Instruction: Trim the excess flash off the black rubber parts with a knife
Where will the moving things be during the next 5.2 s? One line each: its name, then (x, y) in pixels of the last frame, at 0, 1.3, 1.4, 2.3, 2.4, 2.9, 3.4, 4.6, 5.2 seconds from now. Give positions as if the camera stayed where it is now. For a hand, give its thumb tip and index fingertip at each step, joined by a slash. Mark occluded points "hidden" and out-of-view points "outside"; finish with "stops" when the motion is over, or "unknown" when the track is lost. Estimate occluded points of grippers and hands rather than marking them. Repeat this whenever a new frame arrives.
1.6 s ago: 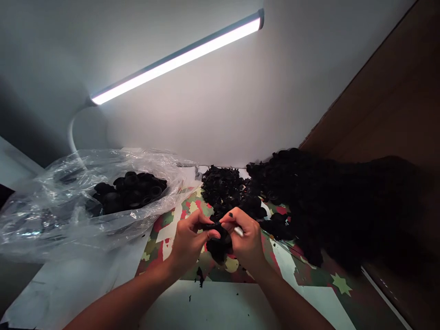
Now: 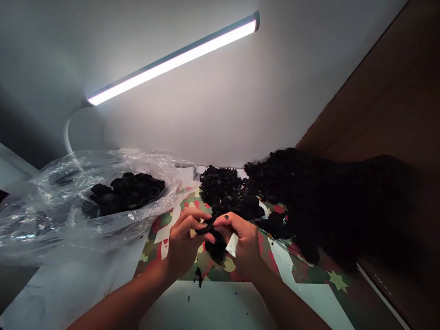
white-handled knife: (232, 244) (242, 213) (238, 213) (240, 211) (239, 211) (233, 207) (239, 208) (234, 225) (212, 228)
stack of black rubber parts: (209, 228) (208, 223) (211, 225) (210, 223) (210, 222) (213, 216) (213, 218) (207, 222) (205, 222)
left hand: (215, 234)/(204, 235) (208, 227)/(201, 221) (212, 228)/(202, 222) (207, 225)/(206, 219) (210, 225)/(207, 216) (214, 226)/(213, 204) (214, 222)/(209, 219) (217, 224)/(214, 221) (211, 223)/(211, 226)
right hand: (217, 225)/(216, 231) (217, 219)/(215, 231) (217, 219)/(217, 234) (218, 220)/(219, 227) (217, 220)/(219, 227) (220, 213)/(225, 228) (220, 214)/(219, 215) (219, 219)/(215, 223) (215, 220)/(214, 226)

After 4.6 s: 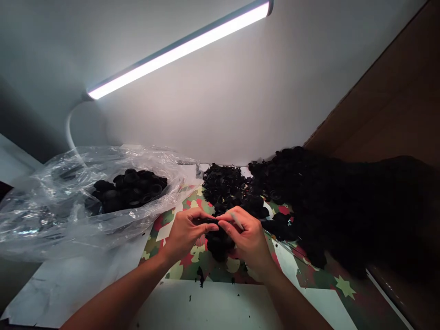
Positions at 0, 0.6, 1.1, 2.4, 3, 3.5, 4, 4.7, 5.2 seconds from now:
white-handled knife: (239, 226) (216, 228) (221, 235) (218, 241) (218, 221) (247, 215) (217, 237) (242, 214) (243, 218)
stack of black rubber parts: (210, 222) (208, 222) (204, 224) (203, 223) (205, 224) (203, 225) (207, 225) (201, 219) (211, 222)
left hand: (220, 224)/(217, 221) (214, 223)/(214, 226) (215, 226)/(206, 232) (214, 226)/(209, 229) (211, 221)/(209, 229) (217, 230)/(211, 226) (214, 227)/(215, 228) (209, 223)/(206, 215) (213, 227)/(213, 216)
right hand: (222, 219)/(218, 223) (218, 220)/(217, 226) (217, 224)/(208, 222) (216, 226)/(209, 224) (219, 224)/(213, 229) (236, 209)/(234, 217) (223, 221)/(216, 224) (231, 214)/(224, 218) (218, 223)/(216, 227)

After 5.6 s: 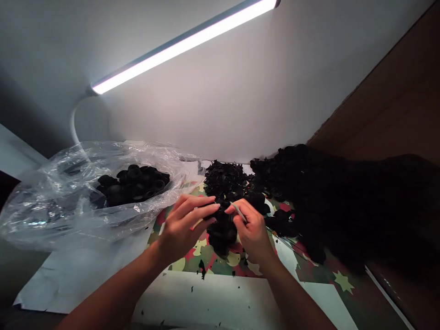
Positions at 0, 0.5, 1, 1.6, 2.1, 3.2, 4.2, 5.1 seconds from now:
white-handled knife: (239, 212) (223, 227) (266, 199) (264, 222) (258, 228) (273, 212) (228, 225) (222, 229)
stack of black rubber parts: hidden hidden (214, 213) (221, 200) (222, 200) (213, 200) (217, 209) (216, 207)
left hand: (210, 218)/(219, 209) (195, 205)/(189, 213) (221, 204)/(211, 206) (226, 201)/(216, 193) (227, 204)/(218, 194) (221, 200)/(219, 191) (221, 216)/(219, 203) (218, 211)/(223, 208)
right hand: (234, 212)/(230, 219) (223, 228)/(226, 234) (248, 199)/(233, 205) (238, 204)/(237, 208) (234, 207)/(233, 212) (246, 195)/(245, 202) (229, 205)/(222, 201) (222, 210)/(227, 222)

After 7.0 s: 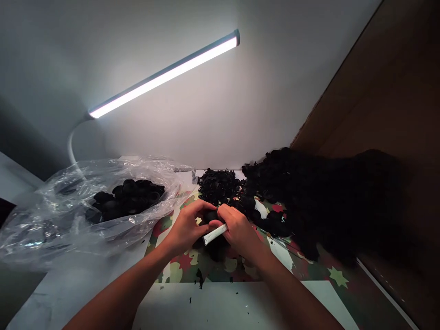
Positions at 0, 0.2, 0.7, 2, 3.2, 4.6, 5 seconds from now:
white-handled knife: (216, 234) (215, 233) (219, 235) (231, 215) (229, 236) (225, 221) (234, 208)
left hand: (219, 225)/(217, 212) (209, 227)/(217, 220) (214, 214)/(214, 213) (205, 207)/(212, 198) (194, 204)/(206, 211) (204, 214)/(214, 214) (213, 227)/(211, 206)
right hand: (211, 219)/(218, 225) (213, 218)/(217, 227) (214, 216)/(219, 228) (214, 214)/(218, 211) (229, 234)/(224, 237) (225, 216)/(222, 219) (218, 215)/(217, 222)

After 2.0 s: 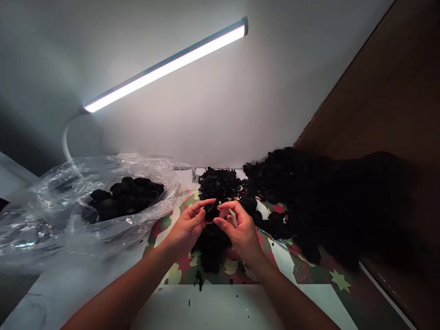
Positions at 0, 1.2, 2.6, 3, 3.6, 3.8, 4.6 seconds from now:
white-handled knife: (233, 216) (230, 237) (226, 223) (236, 209) (240, 210) (239, 210) (239, 218)
stack of black rubber parts: (212, 213) (203, 217) (209, 224) stops
left hand: (206, 208)/(213, 199) (195, 205)/(207, 213) (205, 216)/(216, 215) (215, 229)/(212, 207) (208, 227)/(205, 214) (207, 224)/(206, 215) (210, 230)/(210, 213)
right hand: (215, 216)/(219, 212) (230, 235)/(225, 239) (227, 217)/(224, 220) (219, 216)/(218, 223) (216, 220)/(217, 228) (217, 218)/(215, 230) (212, 223)/(211, 235)

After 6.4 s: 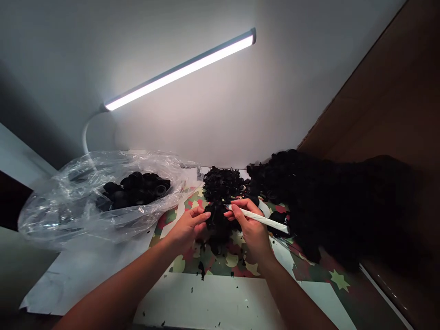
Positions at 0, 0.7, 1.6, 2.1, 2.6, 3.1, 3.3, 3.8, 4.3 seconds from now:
white-handled knife: (258, 218) (259, 220) (235, 231) (252, 219) (234, 211) (234, 202) (232, 201) (244, 191) (214, 222)
stack of black rubber parts: (210, 212) (218, 212) (221, 220) (211, 218) (219, 216) (223, 216) (223, 216) (216, 211) (211, 214)
left hand: (212, 214)/(204, 217) (226, 211)/(216, 215) (224, 210)/(221, 215) (217, 211)/(216, 215) (226, 210)/(223, 212) (234, 210)/(228, 214) (233, 212)/(227, 213) (216, 207)/(216, 214) (212, 206)/(211, 217)
right hand: (233, 204)/(230, 205) (236, 205)/(232, 211) (234, 208)/(229, 213) (235, 204)/(230, 208) (229, 208)/(229, 211) (237, 210)/(234, 209) (236, 211)/(232, 208) (243, 201)/(243, 207) (225, 217)/(211, 208)

